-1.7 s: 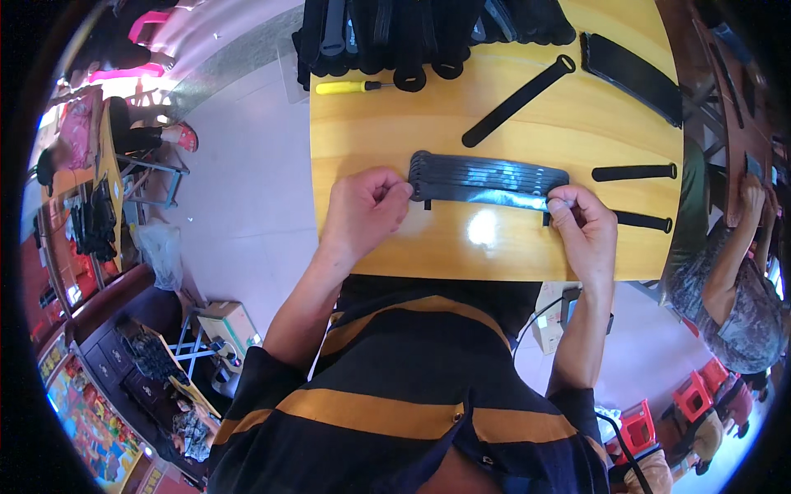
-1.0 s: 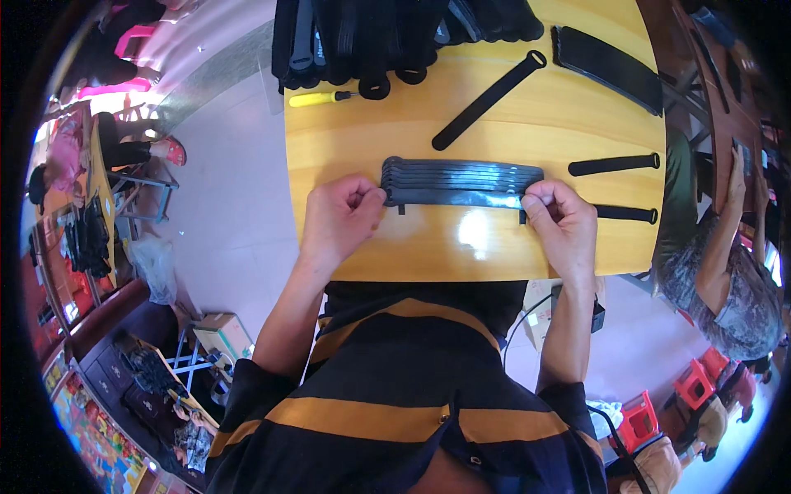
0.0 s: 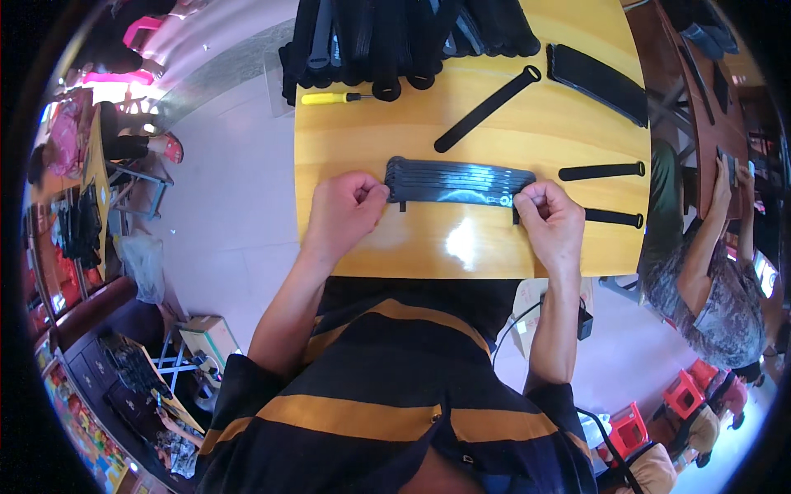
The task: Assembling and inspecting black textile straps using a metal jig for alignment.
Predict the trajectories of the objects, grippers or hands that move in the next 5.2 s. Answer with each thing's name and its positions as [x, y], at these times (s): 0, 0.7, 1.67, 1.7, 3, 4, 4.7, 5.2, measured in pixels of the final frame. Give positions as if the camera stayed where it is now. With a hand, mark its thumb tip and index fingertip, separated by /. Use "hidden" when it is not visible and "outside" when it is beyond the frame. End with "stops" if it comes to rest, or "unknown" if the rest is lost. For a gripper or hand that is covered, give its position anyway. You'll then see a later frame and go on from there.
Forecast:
black strap with buckle: [602, 216] [602, 216] [602, 216] [602, 216] [602, 216] [602, 216] [584, 260] [503, 305]
left hand: [385, 188]/[381, 200] [385, 189]/[380, 198] [388, 180]/[380, 191] [389, 181]/[380, 190] [431, 247]/[440, 197] [388, 225]/[368, 174] [423, 291]/[436, 259] [452, 297]/[455, 295]
right hand: [520, 196]/[522, 200] [521, 195]/[524, 198] [519, 191]/[525, 192] [519, 191]/[526, 193] [446, 245]/[471, 197] [487, 232]/[538, 195] [536, 273]/[550, 261] [553, 312]/[562, 300]

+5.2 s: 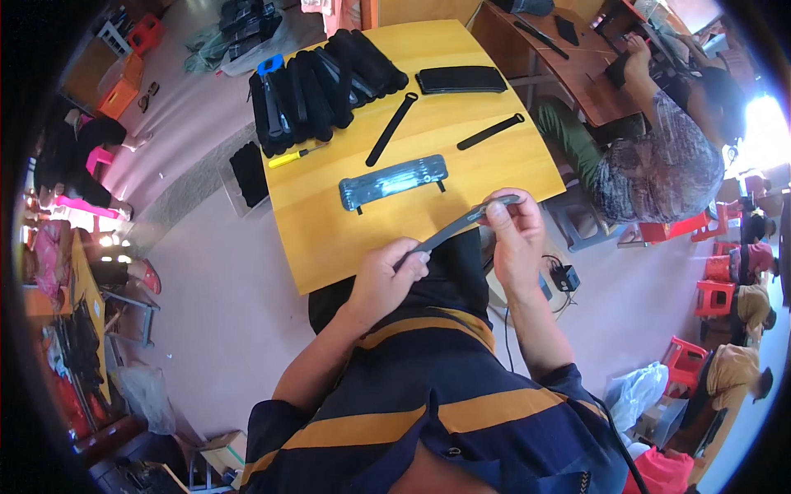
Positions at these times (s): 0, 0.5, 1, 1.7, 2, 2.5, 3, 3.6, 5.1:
black strap with buckle: [455, 227] [405, 215] [398, 199] [396, 192] [396, 192] [396, 191] [395, 190] [394, 189] [384, 189]
left hand: [421, 255]/[424, 256] [351, 233]/[358, 230] [345, 220]/[349, 228] [344, 217]/[344, 228] [347, 218]/[346, 226] [348, 216]/[346, 225] [345, 218]/[342, 228] [345, 214]/[342, 224] [367, 168]/[363, 163]
right hand: [490, 207]/[491, 198] [464, 200]/[458, 199] [451, 187]/[452, 193] [452, 179]/[454, 187] [451, 180]/[455, 187] [453, 179]/[455, 186] [450, 181]/[452, 187] [448, 182]/[456, 187] [391, 149]/[383, 122]

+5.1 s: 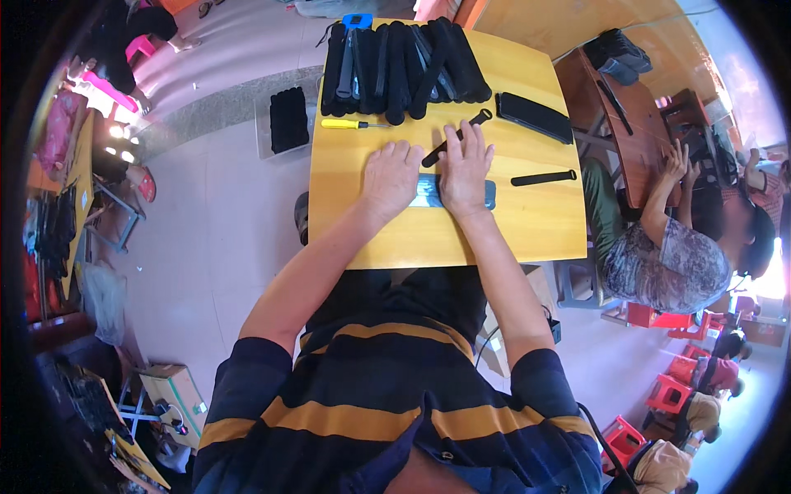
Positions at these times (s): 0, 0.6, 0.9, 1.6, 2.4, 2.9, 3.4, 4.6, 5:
black strap with buckle: [455, 138] [455, 138] [455, 138] [452, 146] [527, 138] [482, 211] [440, 232] [439, 209] [439, 209]
left hand: [416, 167]/[415, 160] [394, 166]/[394, 161] [394, 170]/[397, 164] [402, 170]/[399, 163] [435, 216]/[434, 190] [441, 241]/[446, 226] [401, 228]/[404, 232] [380, 213]/[376, 219] [381, 214]/[375, 221]
right hand: [445, 157]/[449, 128] [480, 160]/[486, 139] [487, 161]/[499, 142] [461, 145]/[454, 135] [522, 153]/[513, 147] [479, 224]/[478, 206] [463, 238]/[466, 232] [491, 212]/[490, 213] [491, 213]/[492, 215]

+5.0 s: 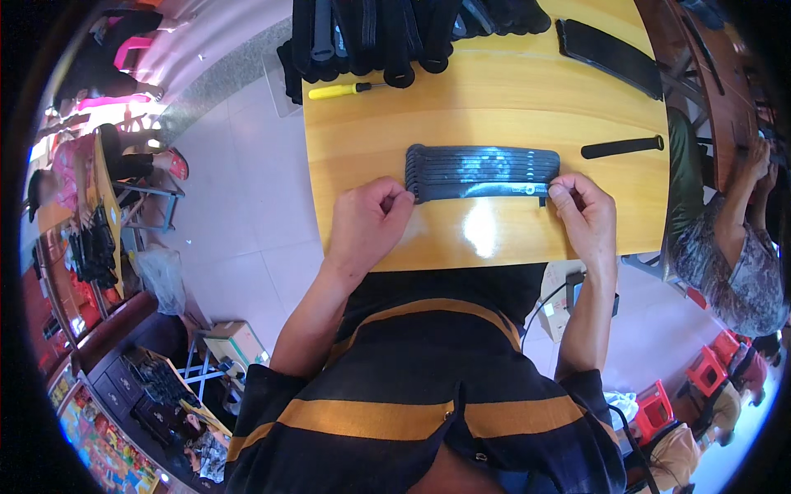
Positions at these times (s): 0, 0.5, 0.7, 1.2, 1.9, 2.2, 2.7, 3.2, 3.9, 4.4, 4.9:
left hand: [407, 195]/[402, 203] [403, 196]/[397, 203] [403, 196]/[398, 202] [405, 194]/[400, 202] [402, 194]/[397, 203] [400, 195]/[395, 206] [397, 194]/[392, 204] [398, 190]/[391, 199] [399, 183]/[392, 183] [455, 143]/[462, 134] [463, 145]/[469, 133]
right hand: [553, 188]/[554, 190] [550, 191]/[552, 192] [550, 192]/[552, 191] [551, 190]/[553, 191] [550, 189]/[551, 192] [550, 192]/[551, 195] [546, 190]/[548, 191] [545, 189]/[550, 189] [574, 169]/[582, 164] [484, 120]/[505, 83] [536, 123]/[555, 93]

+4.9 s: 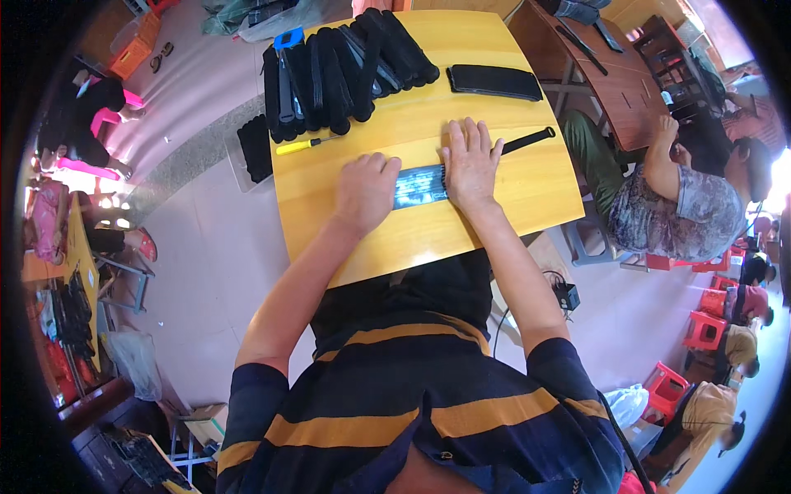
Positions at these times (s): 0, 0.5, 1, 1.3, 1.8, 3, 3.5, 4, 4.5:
black strap with buckle: [520, 142] [520, 142] [522, 141] [520, 187] [505, 255] [421, 219] [413, 209] stops
left hand: [393, 177]/[395, 167] [406, 175]/[405, 158] [333, 209]/[337, 189] [335, 255]/[335, 235] [401, 266]/[404, 241] [354, 236]/[354, 244] [354, 221]/[350, 228] stops
right hand: [446, 150]/[455, 123] [447, 151]/[458, 125] [482, 154]/[500, 131] [491, 217]/[518, 183] [498, 260]/[502, 249] [485, 207]/[480, 211] [476, 200]/[476, 208] stops

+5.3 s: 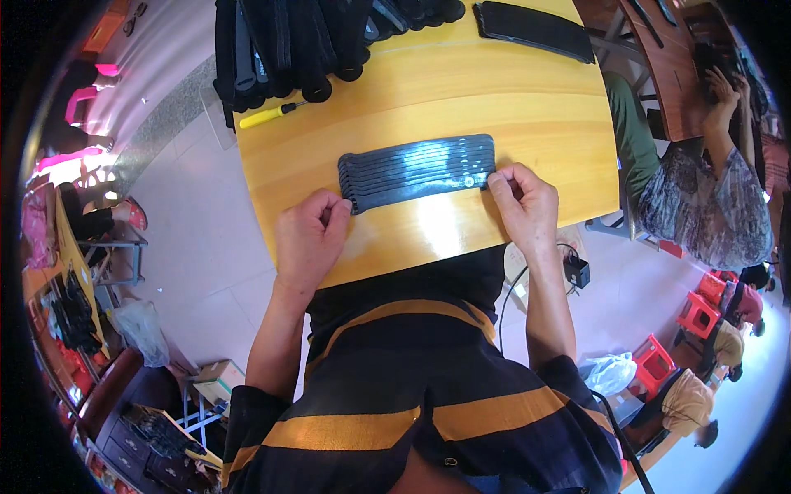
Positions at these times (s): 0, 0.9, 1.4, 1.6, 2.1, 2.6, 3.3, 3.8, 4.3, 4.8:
left hand: [343, 204]/[338, 214] [345, 204]/[340, 213] [345, 206]/[338, 216] [345, 207]/[338, 218] [341, 198]/[329, 210] [388, 147]/[395, 130] [387, 134]/[390, 109] [340, 140]/[333, 121] [371, 154]/[340, 138] [368, 144]/[348, 155]
right hand: [494, 177]/[497, 185] [495, 175]/[499, 184] [494, 176]/[498, 188] [494, 177]/[499, 188] [493, 173]/[504, 184] [406, 121]/[420, 81] [454, 107]/[478, 78] [461, 102]/[485, 80] [484, 116]/[505, 99] [486, 118]/[506, 101]

